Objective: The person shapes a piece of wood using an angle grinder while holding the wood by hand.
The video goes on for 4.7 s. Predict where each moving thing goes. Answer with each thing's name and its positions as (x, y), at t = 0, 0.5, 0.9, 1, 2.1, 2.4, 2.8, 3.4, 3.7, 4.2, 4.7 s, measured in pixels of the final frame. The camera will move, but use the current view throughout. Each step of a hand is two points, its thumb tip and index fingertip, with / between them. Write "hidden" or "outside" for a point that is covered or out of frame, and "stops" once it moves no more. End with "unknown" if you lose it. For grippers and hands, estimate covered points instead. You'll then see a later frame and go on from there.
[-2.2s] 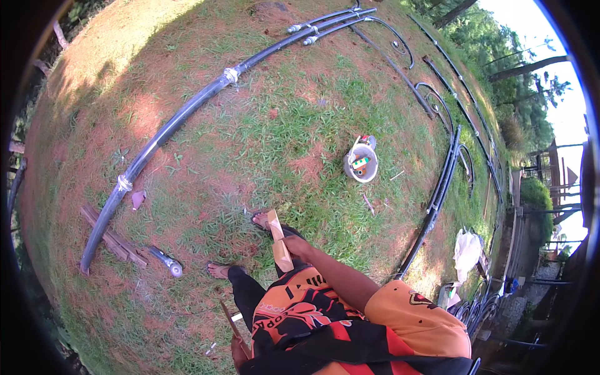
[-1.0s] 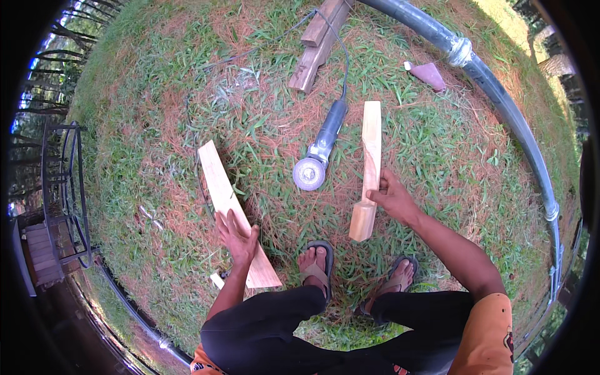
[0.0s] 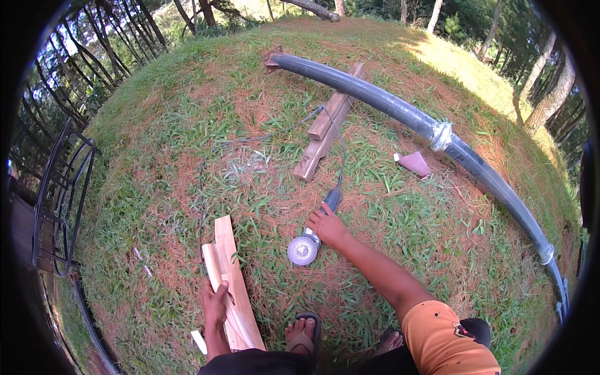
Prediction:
carved light wood piece with a block end: (222, 296) (253, 266) (245, 243) (248, 237) (253, 243) (241, 293) hidden hidden hidden (226, 309) (222, 275)
corded angle grinder: (317, 226) (415, 307) (508, 371) (506, 367) (506, 287) (461, 268) (460, 283) (433, 254) (437, 240) (487, 240) (502, 248)
left hand: (222, 283)/(215, 277) (247, 251)/(245, 252) (239, 220)/(245, 220) (246, 215)/(250, 216) (236, 322)/(235, 319) (251, 316)/(251, 312) (442, 317)/(433, 308) (419, 296)/(411, 275) (431, 280)/(421, 262) (237, 301)/(224, 302) (222, 292)/(214, 289)
right hand: (312, 229)/(306, 223) (420, 324)/(414, 311) (507, 360)/(502, 356) (510, 357)/(507, 352) (504, 301)/(496, 283) (479, 261)/(459, 252) (475, 276)/(459, 264) (445, 259)/(423, 252) (454, 241)/(432, 232) (499, 230)/(488, 227) (510, 242)/(503, 235)

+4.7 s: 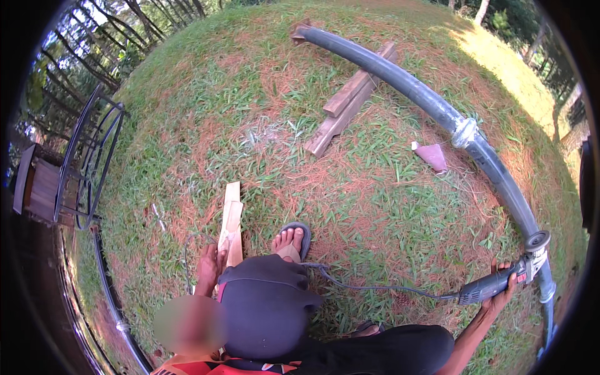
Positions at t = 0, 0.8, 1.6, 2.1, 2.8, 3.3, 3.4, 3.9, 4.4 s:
carved light wood piece with a block end: (229, 234) (341, 176) (336, 159) (338, 160) (334, 160) (332, 160) (338, 161) (332, 161) (328, 160)
corded angle grinder: (504, 277) (480, 240) (373, 167) (367, 166) (355, 168) (353, 167) (359, 163) (352, 166) (348, 167)
left hand: (224, 250)/(218, 246) (309, 164)/(321, 173) (311, 127)/(305, 133) (311, 131)/(304, 135) (313, 138)/(304, 136) (314, 141)/(304, 138) (315, 141)/(305, 137) (315, 142)/(306, 138) (310, 130)/(306, 136)
right hand: (514, 273)/(510, 263) (467, 238)/(475, 238) (364, 173)/(385, 166) (356, 172)/(377, 168) (347, 178)/(366, 170) (347, 177)/(365, 170) (349, 172)/(368, 168) (346, 178)/(363, 171) (343, 178)/(365, 169)

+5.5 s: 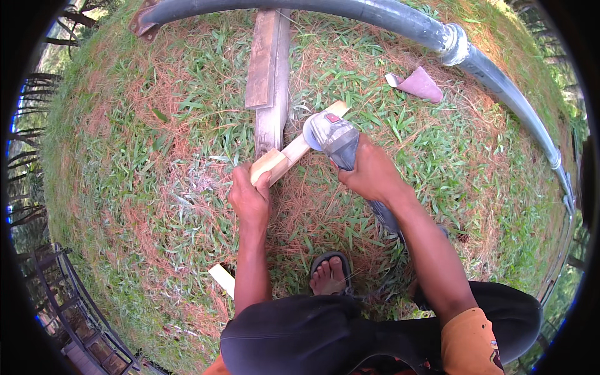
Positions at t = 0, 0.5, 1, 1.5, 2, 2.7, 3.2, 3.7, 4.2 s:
carved light wood piece with a block end: (297, 148) (285, 161) (297, 144) (293, 145) (293, 146) (296, 144) (274, 160) (291, 147) (295, 144)
corded angle grinder: (342, 148) (325, 168) (344, 145) (342, 135) (348, 126) (348, 126) (323, 160) (341, 143) (366, 119)
left hand: (264, 168)/(249, 164) (269, 182)/(249, 170) (246, 156)/(241, 161) (241, 155)/(238, 164) (244, 152)/(243, 159) (250, 157)/(248, 161) (248, 161)/(243, 162) (242, 154)/(239, 161) (239, 150)/(238, 157)
right hand: (342, 170)/(361, 145) (335, 194)/(348, 161) (349, 170)/(364, 146) (355, 156)/(364, 127) (360, 148)/(368, 115) (354, 151)/(363, 120) (335, 186)/(347, 154) (346, 168)/(363, 137) (364, 142)/(381, 117)

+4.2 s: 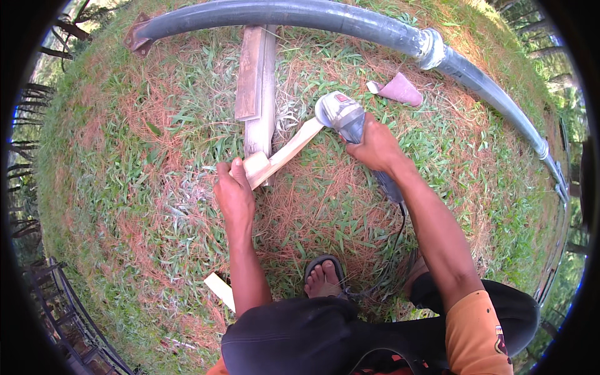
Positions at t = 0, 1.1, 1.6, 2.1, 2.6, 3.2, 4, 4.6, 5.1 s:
carved light wood piece with a block end: (286, 153) (285, 162) (283, 161) (281, 167) (289, 159) (286, 161) (284, 162) (287, 160) (276, 167)
corded angle grinder: (352, 127) (330, 153) (328, 159) (324, 166) (340, 154) (328, 163) (327, 160) (337, 160) (319, 177)
left hand: (234, 159)/(233, 167) (235, 159)/(236, 170) (238, 160)/(237, 169) (245, 169)/(239, 173) (250, 172)/(243, 172) (255, 179)/(242, 174) (248, 173)/(240, 174) (239, 164)/(239, 173) (234, 168)/(234, 174)
right hand: (350, 148)/(366, 124) (335, 175)/(348, 146) (330, 182)/(346, 154) (326, 191)/(342, 162) (342, 177)/(360, 151) (339, 187)/(348, 159) (332, 184)/(345, 155) (341, 182)/(355, 155) (329, 197)/(342, 165)

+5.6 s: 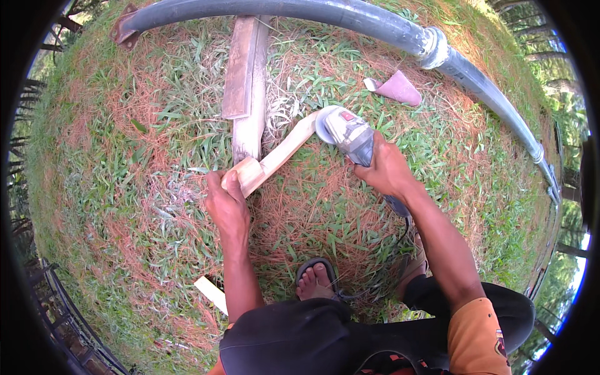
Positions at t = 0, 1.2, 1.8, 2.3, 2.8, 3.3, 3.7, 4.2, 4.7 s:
carved light wood piece with a block end: (278, 155) (273, 158) (279, 154) (265, 167) (276, 157) (275, 163) (261, 172) (263, 170) (266, 168)
corded angle grinder: (356, 143) (345, 141) (336, 128) (310, 165) (324, 159) (314, 162) (300, 183) (301, 180) (303, 177)
left hand: (229, 172)/(226, 176) (230, 160)/(222, 176) (241, 175)/(226, 176) (244, 176)/(227, 176) (247, 180)/(229, 177) (266, 195)/(236, 185) (261, 196)/(232, 187) (253, 192)/(229, 184) (250, 192)/(228, 185)
right hand: (359, 167)/(372, 139) (338, 157)/(350, 136) (343, 151)/(352, 125) (322, 189)/(333, 158) (327, 189)/(341, 159) (324, 185)/(341, 156) (313, 209)/(326, 179) (314, 210)/(327, 181) (314, 206)/(328, 176)

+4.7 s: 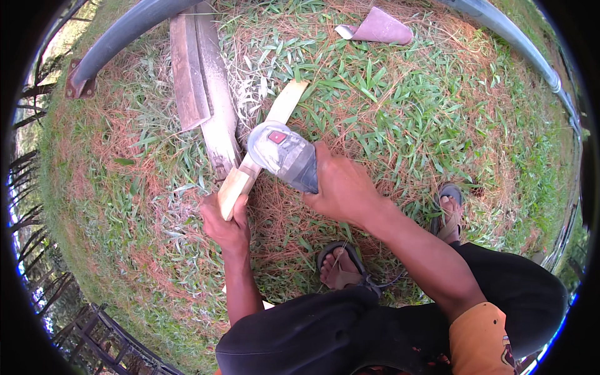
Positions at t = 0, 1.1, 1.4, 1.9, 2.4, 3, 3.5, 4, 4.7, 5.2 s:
carved light wood piece with a block end: (252, 163) (265, 148) (265, 148) (260, 156) (266, 150) (255, 163) (246, 175) (253, 158) (258, 153) (250, 178)
corded angle grinder: (293, 162) (322, 122) (326, 114) (302, 143) (322, 113) (291, 159) (285, 173) (298, 148) (308, 131) (291, 156)
left hand: (241, 194)/(217, 193) (257, 190)/(227, 189) (263, 194)/(230, 190) (261, 196)/(231, 194) (264, 196)/(233, 192) (257, 200)/(226, 200) (254, 200)/(224, 203) (245, 206)/(233, 197) (247, 206)/(243, 200) (252, 206)/(249, 206)
right hand: (313, 193)/(322, 154) (330, 152)/(343, 117) (332, 150)/(344, 115) (326, 161)/(335, 119) (330, 149)/(342, 112) (313, 189)/(321, 149) (310, 198)/(316, 156) (316, 181)/(326, 137) (320, 169)/(328, 126) (320, 178)/(317, 135)

